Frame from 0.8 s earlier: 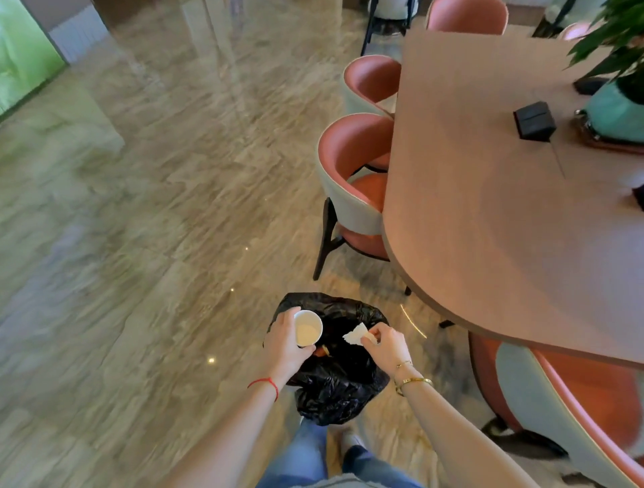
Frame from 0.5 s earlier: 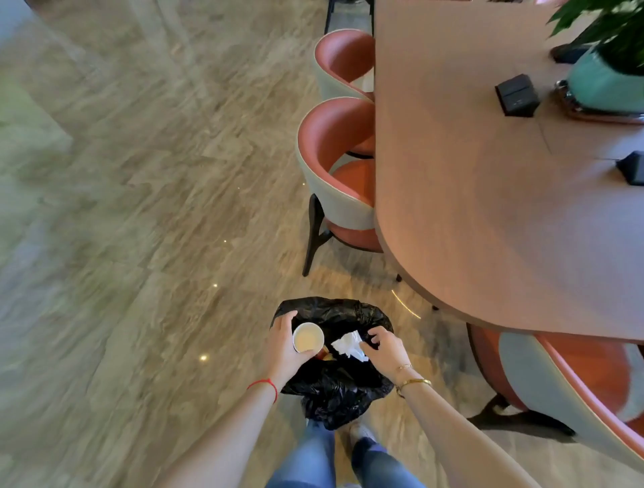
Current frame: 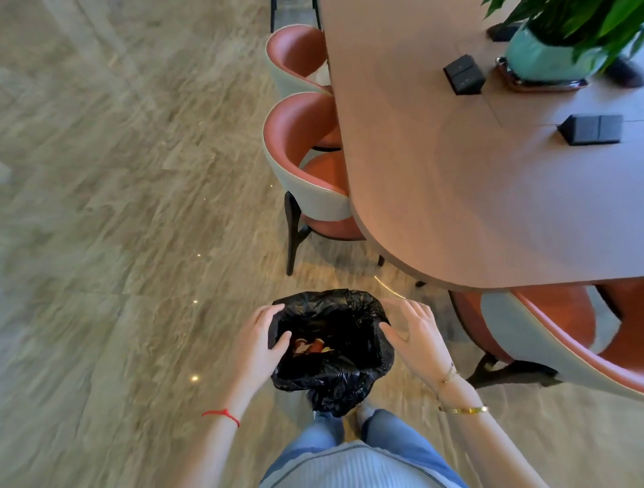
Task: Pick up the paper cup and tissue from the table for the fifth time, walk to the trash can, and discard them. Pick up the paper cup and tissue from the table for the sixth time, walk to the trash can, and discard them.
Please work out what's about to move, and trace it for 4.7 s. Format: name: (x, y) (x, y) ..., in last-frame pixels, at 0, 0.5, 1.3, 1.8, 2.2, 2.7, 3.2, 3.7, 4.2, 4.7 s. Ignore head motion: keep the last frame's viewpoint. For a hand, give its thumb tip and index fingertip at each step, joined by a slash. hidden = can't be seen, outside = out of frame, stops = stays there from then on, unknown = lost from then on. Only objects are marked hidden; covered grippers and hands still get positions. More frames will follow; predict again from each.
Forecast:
left hand: (290, 331)/(284, 306) (409, 348)/(415, 320) outside outside unknown
right hand: (381, 323)/(385, 300) (518, 423)/(536, 393) outside unknown

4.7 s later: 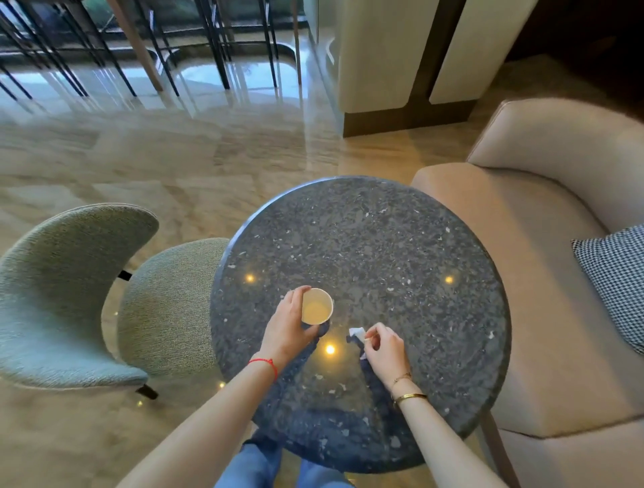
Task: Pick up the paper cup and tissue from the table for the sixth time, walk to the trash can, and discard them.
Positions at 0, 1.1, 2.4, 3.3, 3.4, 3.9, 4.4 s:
red paper cup: (316, 309) outside hidden hidden hidden hidden hidden
crumpled white tissue: (358, 336) outside hidden hidden hidden hidden hidden
left hand: (325, 324)/(310, 286) outside unknown
right hand: (368, 340)/(369, 342) outside unknown

